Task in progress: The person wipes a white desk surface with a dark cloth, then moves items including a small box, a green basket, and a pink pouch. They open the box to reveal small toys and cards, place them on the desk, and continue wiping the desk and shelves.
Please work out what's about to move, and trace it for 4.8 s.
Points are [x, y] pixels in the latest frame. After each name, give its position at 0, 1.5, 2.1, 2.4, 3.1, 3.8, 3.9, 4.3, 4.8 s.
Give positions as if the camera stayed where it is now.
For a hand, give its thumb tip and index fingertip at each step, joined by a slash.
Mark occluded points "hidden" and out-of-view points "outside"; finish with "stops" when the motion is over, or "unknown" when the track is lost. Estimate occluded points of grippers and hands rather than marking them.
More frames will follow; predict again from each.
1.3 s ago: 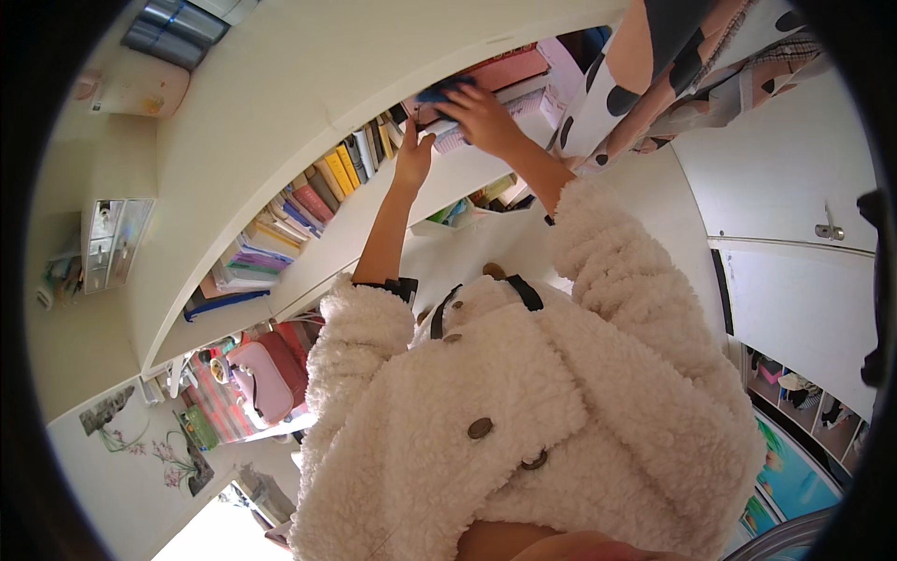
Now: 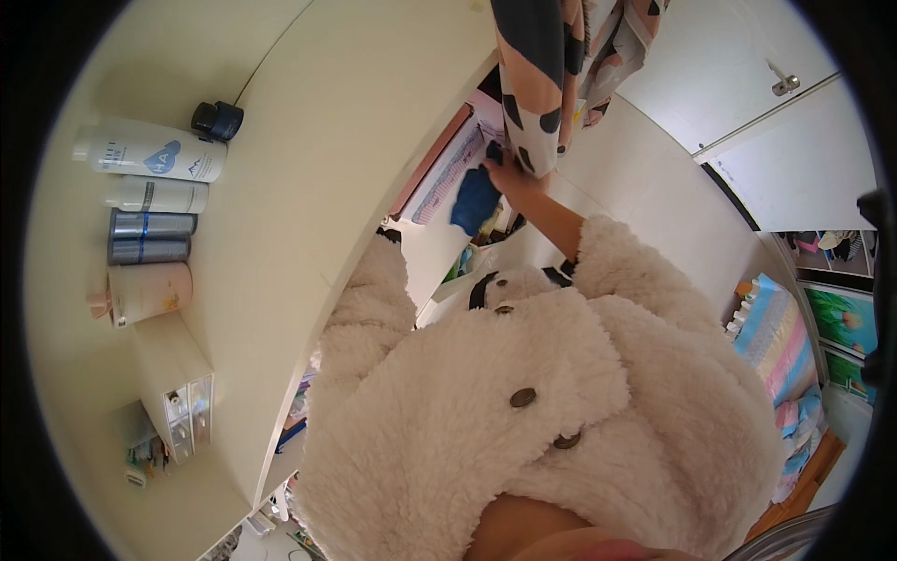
dark blue cloth: [475, 201] [454, 218] [454, 218] hidden hidden hidden hidden hidden hidden
cartoon clamshell box: hidden [383, 473] [406, 544] [411, 553] [379, 558] [336, 522] [332, 518] [313, 504] [314, 510]
white paper strip: hidden hidden [414, 492] [414, 492] [382, 510] [349, 501] [349, 490] stops
left hand: [412, 125]/[381, 101] [403, 499]/[370, 517] outside outside outside [340, 523]/[338, 526] [341, 513]/[338, 516] [333, 511]/[321, 515] [340, 513]/[329, 516]
right hand: [481, 162]/[501, 145] [368, 461]/[367, 467] [384, 551]/[387, 545] outside/[394, 557] outside/[368, 557] [333, 532]/[329, 521] [331, 529]/[327, 518] [328, 518]/[311, 514] [326, 521]/[309, 521]

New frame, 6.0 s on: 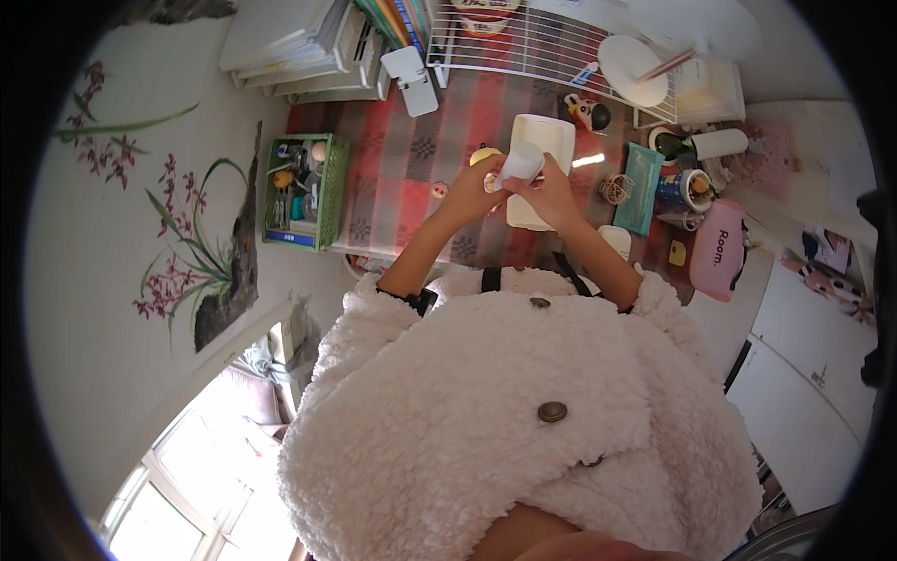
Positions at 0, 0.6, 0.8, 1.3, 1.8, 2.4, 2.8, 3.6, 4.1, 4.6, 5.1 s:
white paper strip: [521, 164] [396, 108] [401, 101] [392, 56] [396, 62] hidden hidden hidden hidden hidden hidden
yellow plush toy: [485, 157] [485, 157] [485, 157] [485, 157] [485, 157] [459, 132] [491, 178] [514, 202] [531, 195] [523, 189] [523, 189]
purple paper tag: [464, 204] [464, 204] [464, 204] [464, 204] [464, 204] [464, 204] [509, 171] [571, 200] [538, 190] hidden hidden
left hand: [514, 189]/[506, 163] [403, 116]/[382, 115] [406, 103]/[384, 101] [400, 43]/[378, 33] [402, 53]/[382, 42] [476, 141]/[455, 125] [490, 172]/[491, 148] [503, 198]/[510, 185] [529, 197]/[514, 181] [475, 202]/[458, 179] [466, 208]/[444, 186]
right hand: [504, 184]/[519, 156] [531, 188]/[540, 166] [533, 188]/[541, 168] [526, 187]/[527, 168] [542, 188]/[544, 176] [544, 192]/[541, 187] [528, 162]/[509, 156] [579, 198]/[586, 186] [540, 196]/[546, 192] [529, 197]/[532, 179] [493, 186]/[493, 171]

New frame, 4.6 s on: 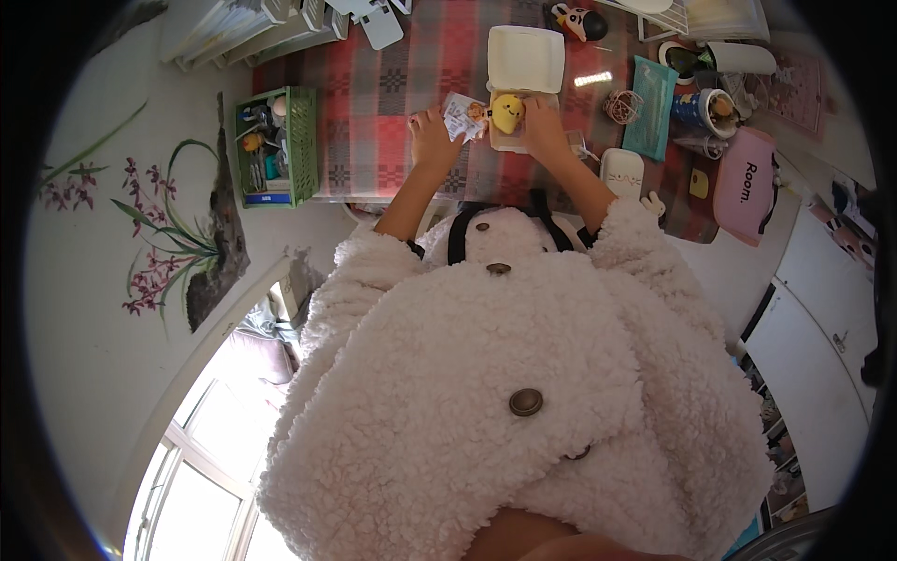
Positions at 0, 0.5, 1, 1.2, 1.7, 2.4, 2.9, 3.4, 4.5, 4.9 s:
orange cartoon charm: [476, 114] [468, 115] [538, 123] [532, 128] stops
stack of cartoon cards: [464, 112] [464, 112] [464, 112] [464, 112] [455, 108] [451, 123] [444, 133] [442, 129] [454, 143] [446, 109]
small white printed card: [453, 128] [443, 126] [430, 126] [430, 126] [429, 130] [405, 143] [407, 145] [417, 123] hidden hidden
left hand: [461, 131]/[438, 109] [452, 138]/[425, 117] [443, 131]/[413, 108] [442, 138]/[409, 115] [442, 136]/[427, 127] [422, 145]/[417, 143] [419, 147]/[419, 138] [411, 114]/[441, 112] [459, 106]/[487, 98] [456, 111]/[468, 88]
right hand: [522, 120]/[523, 100] [478, 111]/[475, 96] [548, 112]/[551, 105] [542, 111]/[542, 100] [472, 114]/[468, 99] [468, 136]/[462, 112] [456, 137]/[456, 112] [436, 124]/[441, 104] [451, 174]/[422, 62] [474, 113]/[469, 80]

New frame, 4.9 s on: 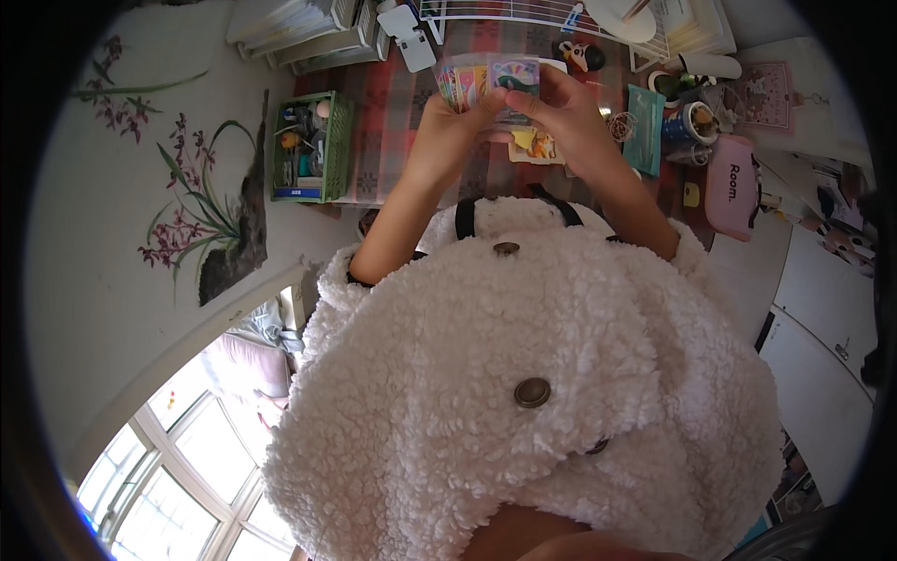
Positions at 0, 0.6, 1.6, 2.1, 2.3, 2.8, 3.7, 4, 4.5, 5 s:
stack of cartoon cards: [493, 84] [504, 91] [543, 106] [541, 108] [542, 104] [544, 102] [529, 138] [530, 192] [531, 207] [538, 189]
left hand: [496, 95]/[504, 84] [503, 98]/[503, 86] [528, 105]/[531, 106] [527, 106]/[535, 106] [525, 104]/[530, 103] [519, 101]/[524, 105] [545, 123]/[555, 120] [553, 162]/[561, 160] [549, 176]/[556, 173] [549, 198]/[548, 204]
right hand: [512, 93]/[505, 77] [537, 103]/[533, 93] [563, 109]/[563, 108] [558, 115]/[554, 112] [563, 109]/[562, 106] [573, 103]/[570, 97] [529, 155]/[541, 98] [528, 197]/[527, 133] [526, 217]/[525, 151] [548, 187]/[543, 179]

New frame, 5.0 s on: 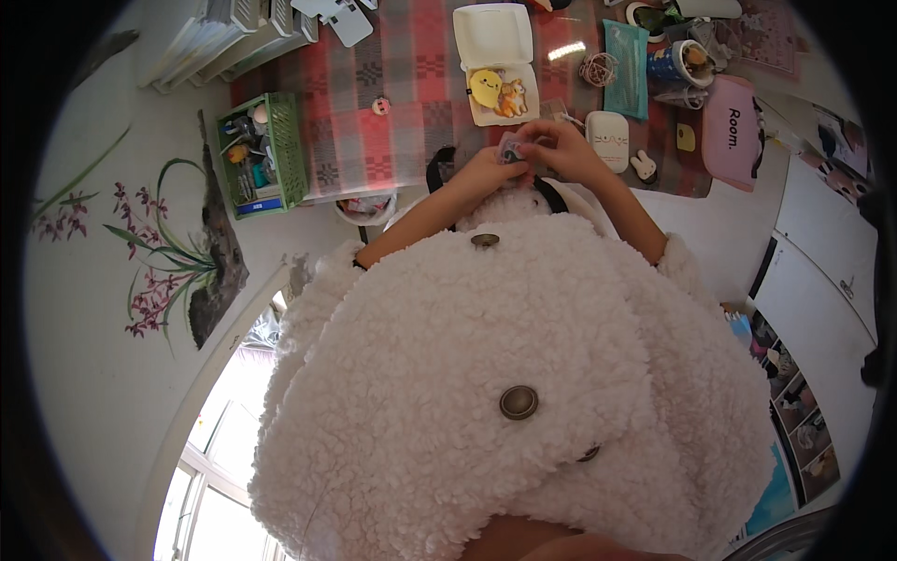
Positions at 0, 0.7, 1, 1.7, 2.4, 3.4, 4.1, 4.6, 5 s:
cartoon clamshell box: [498, 66] [498, 66] [498, 66] [513, 73] [513, 96] [512, 92] [568, 119] [551, 84] [561, 76]
stack of cartoon cards: [512, 149] [515, 97] [441, 94] stops
round pink badge: [381, 105] [359, 104] [417, 89] [427, 92] stops
left hand: [525, 162]/[525, 166] [376, 106]/[372, 101] [423, 87]/[421, 85] [480, 58]/[469, 42] [470, 83]/[481, 55] [485, 93]/[470, 95] [530, 123]/[525, 122] [524, 80]/[492, 61] [547, 83]/[527, 61]
right hand: [521, 152]/[516, 142] [520, 102]/[519, 91] [535, 147]/[534, 141] [526, 129]/[531, 116] [533, 126]/[533, 113] [531, 104]/[533, 102] [556, 141]/[578, 120] [607, 109]/[618, 110] [566, 87]/[580, 71]

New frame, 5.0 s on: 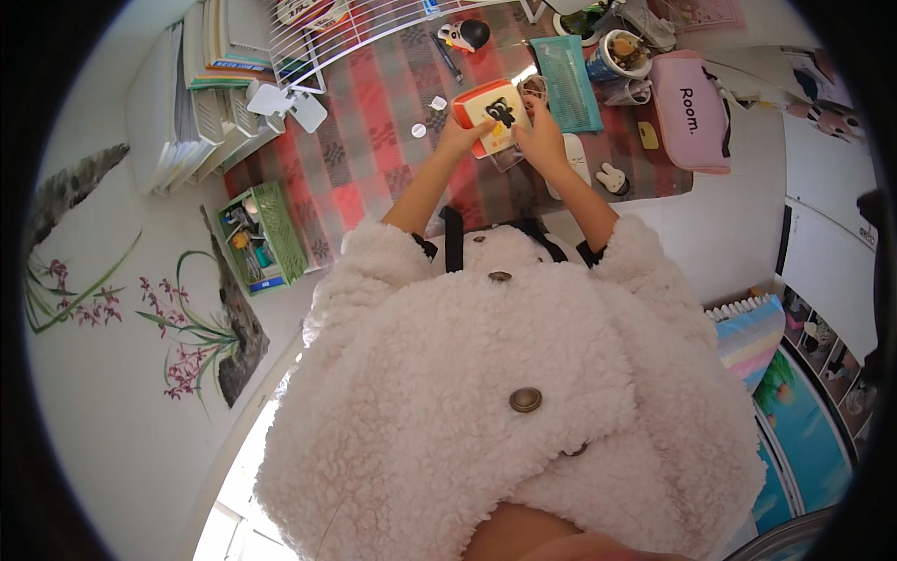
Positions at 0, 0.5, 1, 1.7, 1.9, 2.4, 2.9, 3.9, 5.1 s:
cartoon clamshell box: [493, 116] [475, 157] [400, 171] [383, 164] [381, 166] [378, 183] [383, 178] [380, 181] [482, 208]
small angular white trinket: [437, 102] [437, 102] [437, 102] [437, 102] [437, 102] [425, 131] [424, 150] hidden hidden
clear container of hair ties: [533, 90] [533, 90] [474, 104] [499, 89] [500, 91] stops
left hand: [495, 122]/[476, 103] [459, 186]/[456, 155] [424, 201]/[398, 175] [357, 182]/[333, 184] [342, 195]/[330, 192] [335, 214]/[333, 207] [339, 206]/[338, 199] [363, 194]/[339, 187] [463, 196]/[465, 169]
right hand: [512, 120]/[524, 100] [511, 125]/[502, 127] [468, 116]/[477, 93] [494, 103]/[498, 86] [466, 100]/[465, 77] [432, 135]/[427, 126] [432, 155]/[433, 146] [423, 191]/[420, 180] [509, 205]/[505, 190]

